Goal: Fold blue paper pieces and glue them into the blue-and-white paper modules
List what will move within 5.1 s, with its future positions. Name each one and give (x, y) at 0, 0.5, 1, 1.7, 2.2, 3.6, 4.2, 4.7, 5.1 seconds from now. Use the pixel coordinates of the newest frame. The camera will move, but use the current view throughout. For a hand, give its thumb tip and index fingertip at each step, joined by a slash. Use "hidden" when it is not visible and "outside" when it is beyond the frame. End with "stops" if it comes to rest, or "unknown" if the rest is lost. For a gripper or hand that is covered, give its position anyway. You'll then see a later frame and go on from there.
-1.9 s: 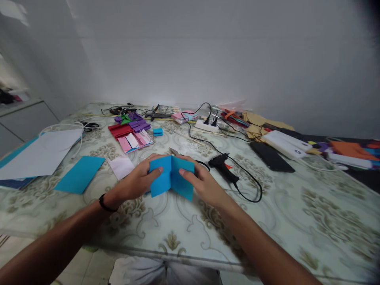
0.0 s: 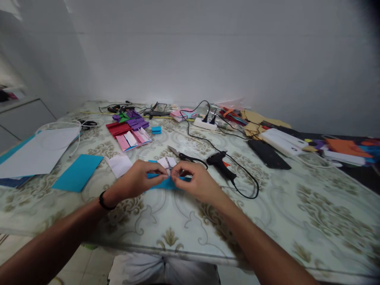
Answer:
blue folded paper sheet: (167, 180) (165, 178) (166, 181) (165, 171) (163, 183) (181, 214) stops
left hand: (166, 177)/(167, 179) (161, 171)/(159, 175) (164, 173)/(160, 177) (171, 183)/(173, 167) (166, 183)/(165, 181) (171, 233)/(172, 236) (167, 220)/(181, 220) (174, 243)/(190, 229) (173, 240)/(187, 226)
right hand: (174, 178)/(172, 180) (185, 176)/(183, 177) (174, 172)/(175, 177) (172, 166)/(175, 176) (182, 172)/(172, 159) (206, 233)/(202, 237) (203, 221)/(198, 223) (201, 219)/(198, 215) (200, 218)/(196, 210)

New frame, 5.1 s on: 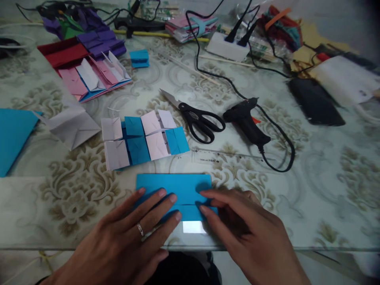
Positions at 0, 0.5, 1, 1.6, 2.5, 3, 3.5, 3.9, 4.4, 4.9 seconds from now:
blue folded paper sheet: (176, 196) (177, 197) (178, 197) (177, 196) (176, 196) (172, 204) (171, 206) (172, 200) (172, 197) (171, 197)
left hand: (161, 241)/(183, 218) (157, 232)/(178, 214) (174, 255)/(190, 230) (170, 261)/(186, 223) (156, 219)/(179, 221) (163, 236)/(184, 223) (163, 224)/(190, 212) (163, 219)/(185, 204) (163, 225)/(182, 206) (161, 232)/(181, 208)
right hand: (203, 205)/(198, 194) (210, 218)/(193, 216) (215, 218)/(192, 215) (220, 226)/(196, 220) (223, 210)/(203, 205) (218, 208)/(202, 198) (210, 218)/(192, 204) (199, 249)/(176, 242) (190, 253)/(169, 244) (198, 240)/(177, 222)

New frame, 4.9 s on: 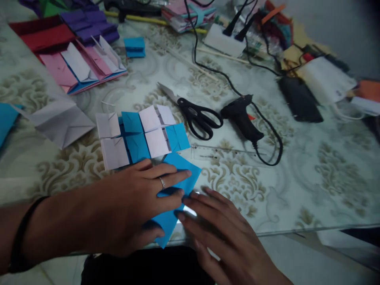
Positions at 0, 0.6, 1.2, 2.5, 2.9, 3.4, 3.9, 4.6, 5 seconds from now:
right hand: (198, 233)/(178, 218) (199, 227)/(181, 215) (205, 205)/(190, 191) (179, 271)/(163, 252) (188, 244)/(170, 230) (211, 187)/(195, 173) (196, 223)/(187, 218) (171, 236)/(170, 236) (177, 220)/(177, 230)

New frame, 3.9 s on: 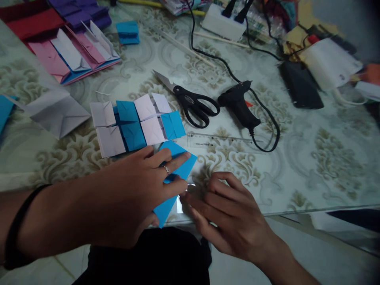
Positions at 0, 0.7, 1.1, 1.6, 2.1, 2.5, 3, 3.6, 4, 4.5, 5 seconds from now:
blue folded paper sheet: (168, 179) (169, 179) (169, 179) (168, 179) (168, 179) (168, 179) (169, 179) (168, 180) (168, 190) (167, 187) (171, 192)
left hand: (161, 217)/(179, 189) (161, 212)/(176, 187) (160, 214)/(174, 191) (160, 215)/(182, 184) (159, 214)/(179, 187) (158, 216)/(180, 185) (161, 216)/(178, 189) (159, 213)/(176, 188) (162, 215)/(187, 198) (145, 223)/(163, 216) (164, 249)/(184, 232)
right hand: (190, 206)/(182, 201) (167, 217)/(165, 218) (173, 204)/(172, 212) (188, 178)/(189, 186) (199, 156)/(201, 163) (194, 170)/(194, 177) (176, 208)/(175, 221) (168, 239)/(164, 223) (162, 226)/(164, 201) (181, 191)/(177, 170) (180, 189)/(176, 161)

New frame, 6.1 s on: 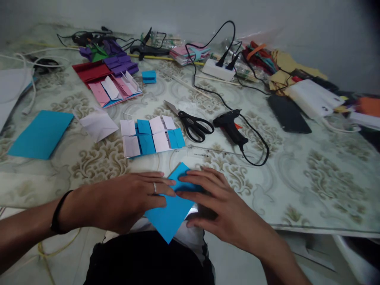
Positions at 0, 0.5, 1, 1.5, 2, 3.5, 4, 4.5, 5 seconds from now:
blue folded paper sheet: (173, 202) (167, 196) (168, 190) stops
left hand: (144, 205)/(167, 211) (157, 232)/(159, 219) (153, 201)/(167, 200) (152, 199)/(167, 199) (147, 203)/(162, 199) (147, 216)/(164, 196) (150, 220)/(166, 200) stops
right hand: (184, 215)/(177, 197) (170, 221)/(169, 201) (183, 202)/(179, 207) (182, 193)/(176, 194) (182, 189)/(176, 190) (183, 191)/(171, 190) (183, 191)/(174, 190) (185, 215)/(171, 199) (202, 221)/(187, 204)

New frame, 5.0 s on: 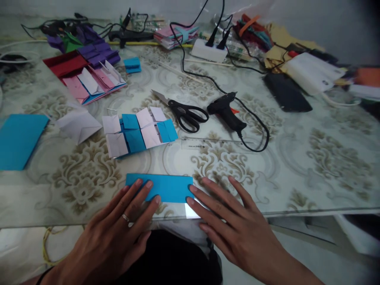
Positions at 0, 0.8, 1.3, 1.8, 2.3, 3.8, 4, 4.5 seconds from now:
blue folded paper sheet: (160, 188) (160, 189) (160, 188) (152, 187) (155, 190) (158, 188) stops
left hand: (147, 224)/(160, 202) (144, 226)/(156, 202) (130, 228)/(146, 203) (148, 242)/(158, 219) (146, 236)/(163, 206) (159, 196)/(180, 166) (160, 197)/(178, 167) (160, 191)/(180, 168)
right hand: (202, 219)/(184, 202) (179, 222)/(163, 203) (212, 219)/(192, 207) (190, 204)/(182, 203) (168, 189)/(168, 197) (183, 164)/(179, 166) (180, 169)/(178, 176) (167, 195)/(167, 207)

